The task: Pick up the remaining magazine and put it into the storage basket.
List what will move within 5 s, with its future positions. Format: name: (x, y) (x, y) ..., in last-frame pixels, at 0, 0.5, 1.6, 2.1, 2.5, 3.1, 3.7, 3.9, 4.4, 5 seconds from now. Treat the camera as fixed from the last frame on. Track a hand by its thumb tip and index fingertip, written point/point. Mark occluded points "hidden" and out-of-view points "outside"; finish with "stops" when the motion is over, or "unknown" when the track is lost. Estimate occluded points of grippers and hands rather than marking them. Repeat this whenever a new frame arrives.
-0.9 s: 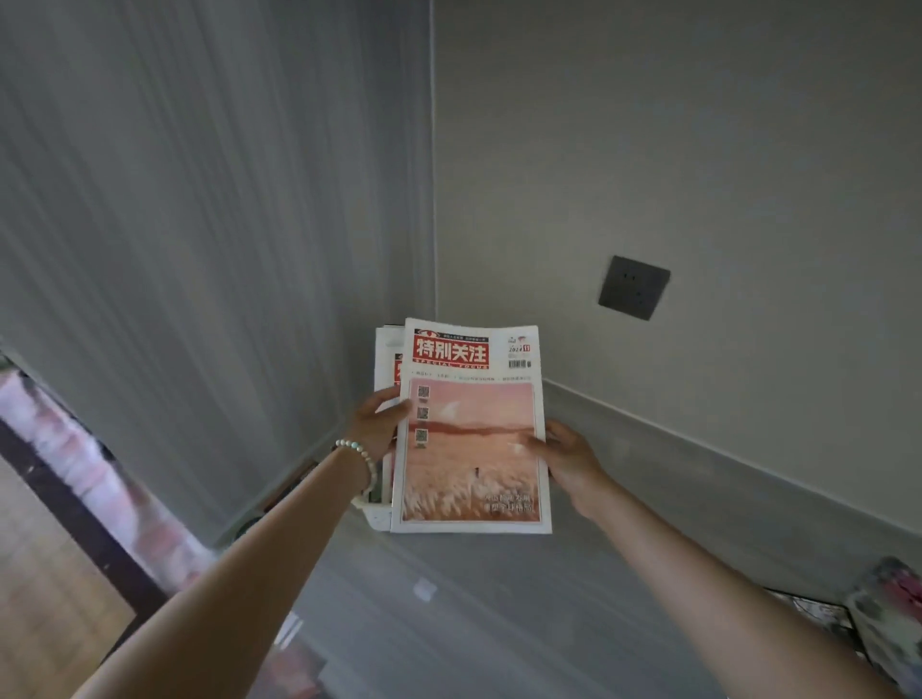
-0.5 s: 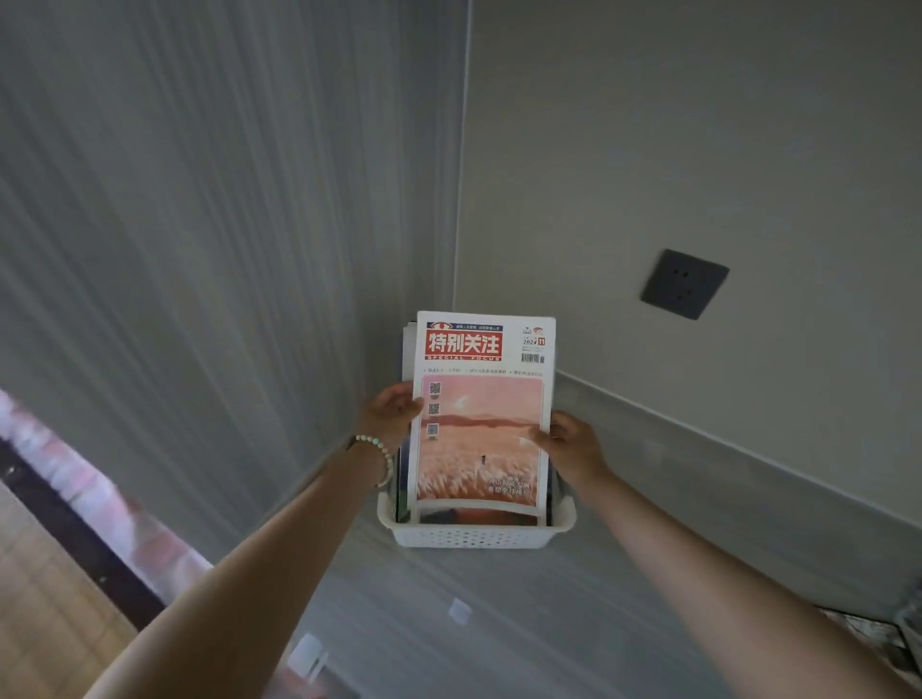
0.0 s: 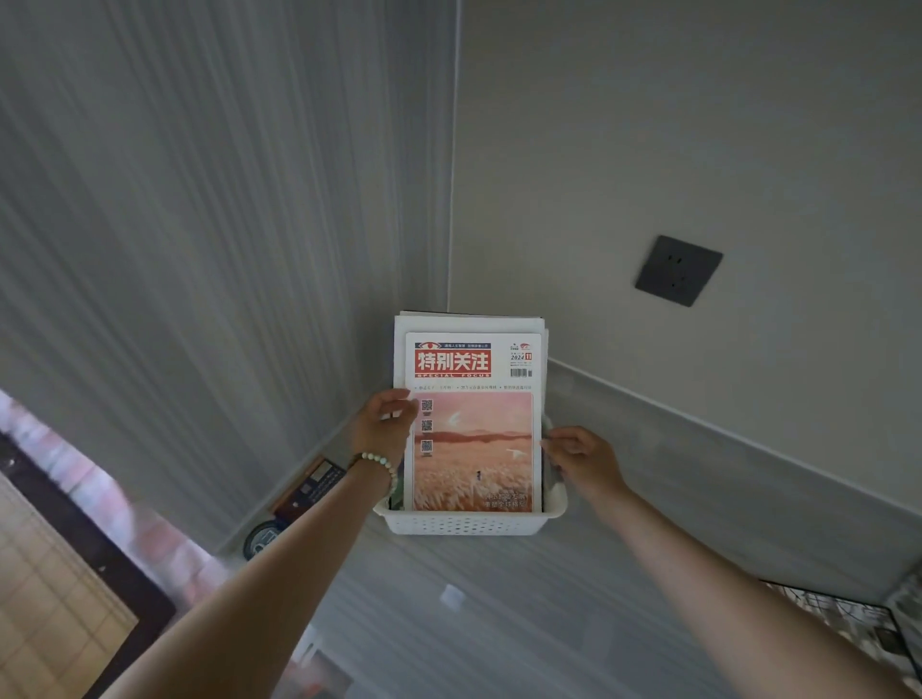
magazine with pink field cover and red title: (474, 427) (457, 417) (457, 417) (457, 417) (457, 417) (457, 417) hidden hidden hidden hidden
magazine with woman in blue and pink title: outside outside outside (903, 583) (709, 543) (595, 458) (477, 405) (476, 422) stops
black-bordered magazine with girl surrounded by hands: (850, 641) (850, 641) outside (906, 695) (806, 652) (761, 600) (761, 600) (761, 600) (761, 600) (759, 632)
left hand: (415, 402)/(411, 397) (611, 506)/(621, 516) (894, 610)/outside (896, 632)/(888, 629) (759, 562)/(766, 600) (589, 418)/(586, 437) (415, 393)/(420, 386) (411, 424)/(420, 405) (493, 421)/(490, 405) (723, 601)/(721, 620)
right hand: (544, 441)/(547, 438) (760, 572)/(759, 565) outside outside (881, 654)/(873, 633) (657, 506)/(644, 484) (529, 432)/(529, 418) (531, 451)/(536, 434) (618, 469)/(627, 445) (833, 661)/(841, 642)

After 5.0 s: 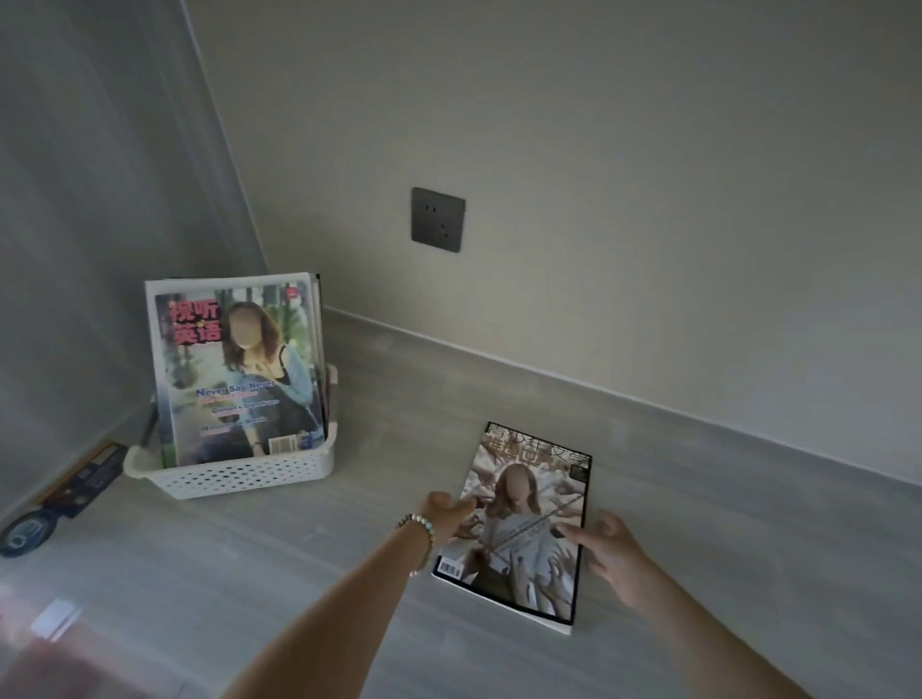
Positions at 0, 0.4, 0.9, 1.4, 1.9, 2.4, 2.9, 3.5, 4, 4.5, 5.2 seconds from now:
black-bordered magazine with girl surrounded by hands: (517, 522) (525, 521) (392, 367) (246, 363) (258, 390) (245, 361) (251, 387) (260, 390) (221, 395) (66, 443) (55, 435)
white perforated storage basket: (238, 471) (238, 471) (238, 471) (238, 471) (238, 471) (238, 471) (238, 471) (239, 462) (220, 471) (132, 507) (114, 510)
stack of white-edged magazines: (233, 282) (233, 282) (233, 282) (233, 282) (236, 282) (222, 259) (237, 289) (244, 287) (185, 296) outside outside
left hand: (480, 500)/(472, 514) (493, 512)/(507, 508) (332, 356)/(339, 360) (180, 369)/(177, 364) (204, 335)/(199, 342) (183, 316)/(183, 316) (199, 359)/(195, 350) (206, 397)/(187, 377) (151, 407)/(138, 397) (6, 486)/outside outside
right hand: (555, 527)/(576, 515) (555, 527)/(556, 526) (437, 393)/(424, 383) (297, 377)/(294, 358) (277, 332)/(289, 326) (261, 310)/(277, 300) (258, 343)/(291, 322) (276, 378)/(298, 353) (250, 381)/(259, 360) (95, 406)/(104, 393) (125, 416)/(132, 394)

